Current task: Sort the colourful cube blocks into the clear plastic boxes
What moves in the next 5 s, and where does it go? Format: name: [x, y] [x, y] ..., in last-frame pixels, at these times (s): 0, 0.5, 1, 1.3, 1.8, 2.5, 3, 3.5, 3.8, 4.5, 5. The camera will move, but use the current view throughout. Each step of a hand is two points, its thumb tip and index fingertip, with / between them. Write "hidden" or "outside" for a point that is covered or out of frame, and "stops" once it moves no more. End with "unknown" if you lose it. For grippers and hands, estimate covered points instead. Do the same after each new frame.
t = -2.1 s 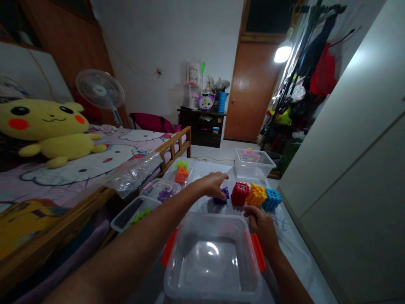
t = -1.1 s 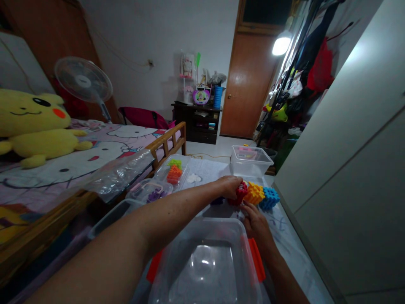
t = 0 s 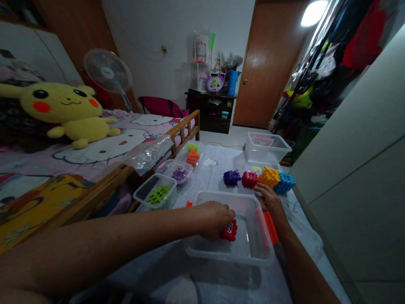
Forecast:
red cube block with white window: [228, 229] [244, 228] stops
red cube block with white window: [249, 180] [249, 180] [249, 180] [249, 180] [249, 180] [254, 178] [257, 177] [239, 203] [222, 231] [221, 232] [215, 226]
left hand: [219, 237]/[229, 224] [244, 245]/[245, 221] [238, 244]/[236, 220] [231, 240]/[235, 221] [244, 183]/[249, 171] [248, 191]/[255, 178] [250, 188]/[258, 175] [230, 212]/[247, 195] [213, 244]/[227, 223] [211, 243]/[226, 219] [212, 215]/[218, 193]
right hand: [259, 197]/[250, 189] [259, 197]/[250, 190] [259, 197]/[250, 191] [258, 199]/[250, 199] [256, 202]/[249, 202] [256, 203]/[248, 201] [256, 203]/[249, 201] [255, 205]/[249, 201] [255, 204]/[249, 201] [257, 204]/[250, 200] [289, 225]/[290, 210]

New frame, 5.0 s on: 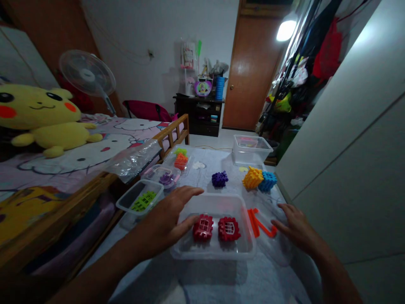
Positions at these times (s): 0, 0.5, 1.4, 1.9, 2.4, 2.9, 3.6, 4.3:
clear lid with orange handle: [269, 228] [269, 228] [280, 216] [182, 229] [198, 223] [202, 224] [211, 225] [212, 225]
left hand: [198, 216]/[204, 194] [181, 217]/[178, 200] [181, 202]/[185, 197] [170, 205]/[182, 200] [176, 217]/[183, 198] [181, 213]/[185, 198] [191, 217]/[187, 198] [181, 216]/[181, 204]
right hand: [273, 220]/[274, 206] [275, 225]/[282, 212] [301, 210]/[305, 204] [233, 200]/[231, 193] [232, 199]/[228, 193] [252, 202]/[260, 190] [243, 221]/[252, 201] [253, 222]/[254, 210]

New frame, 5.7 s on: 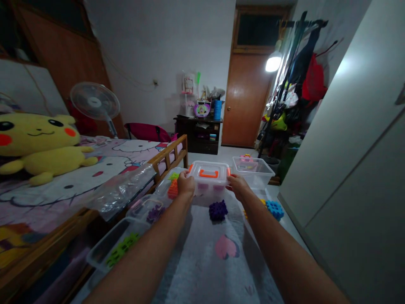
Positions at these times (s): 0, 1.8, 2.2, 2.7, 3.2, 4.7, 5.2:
clear plastic box with pink label: [252, 171] [253, 171] [253, 166] [226, 216] [194, 265] [199, 266] [199, 262]
dark purple cube block: [218, 211] [218, 211] [218, 211] [218, 211] [218, 211] [216, 207] [225, 196]
left hand: [192, 179]/[191, 171] [246, 165]/[244, 165] [239, 167]/[241, 158] [181, 259]/[186, 235] outside/[148, 296] outside/[161, 253] outside/[162, 260]
right hand: [225, 175]/[225, 176] [270, 181]/[266, 175] unknown

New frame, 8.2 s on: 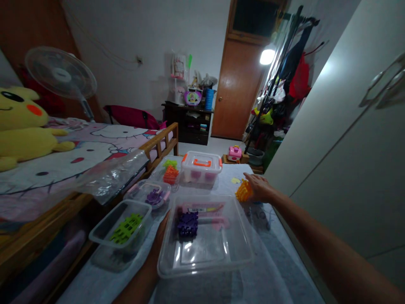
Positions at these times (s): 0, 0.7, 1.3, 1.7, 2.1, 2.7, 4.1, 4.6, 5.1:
yellow cube block: [246, 190] [245, 188] [201, 243] [199, 249] [201, 250] hidden hidden hidden hidden
right hand: [248, 199]/[243, 175] [250, 192]/[241, 174] [207, 260]/[197, 239] [205, 261]/[194, 245] [206, 261]/[199, 243] [187, 254]/[184, 253] [187, 254]/[191, 257] [190, 254]/[194, 257] [194, 256]/[198, 260]

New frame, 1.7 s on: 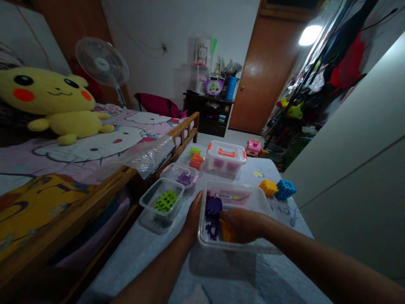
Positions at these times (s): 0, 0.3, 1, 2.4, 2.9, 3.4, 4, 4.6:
right hand: [232, 241]/[221, 226] [233, 241]/[225, 225] [215, 231]/[211, 231] [215, 232]/[218, 235] [217, 232]/[220, 236] [220, 235]/[224, 239] [223, 234]/[225, 237] [228, 233]/[229, 237]

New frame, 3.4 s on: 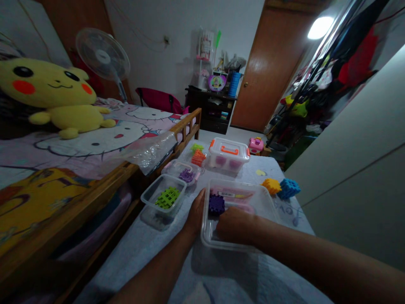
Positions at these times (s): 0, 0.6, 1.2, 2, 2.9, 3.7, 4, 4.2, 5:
left hand: [211, 192]/[216, 193] [211, 192]/[216, 195] [211, 193]/[216, 194] [209, 192]/[213, 191] [232, 232]/[248, 227] [238, 223]/[242, 207] [238, 222]/[243, 210] [247, 221]/[250, 210] [236, 221]/[238, 218]
right hand: [222, 233]/[225, 237] [225, 232]/[227, 235] [230, 231]/[231, 235] [263, 194]/[253, 194] [265, 211]/[259, 205] [264, 211]/[257, 207] stops

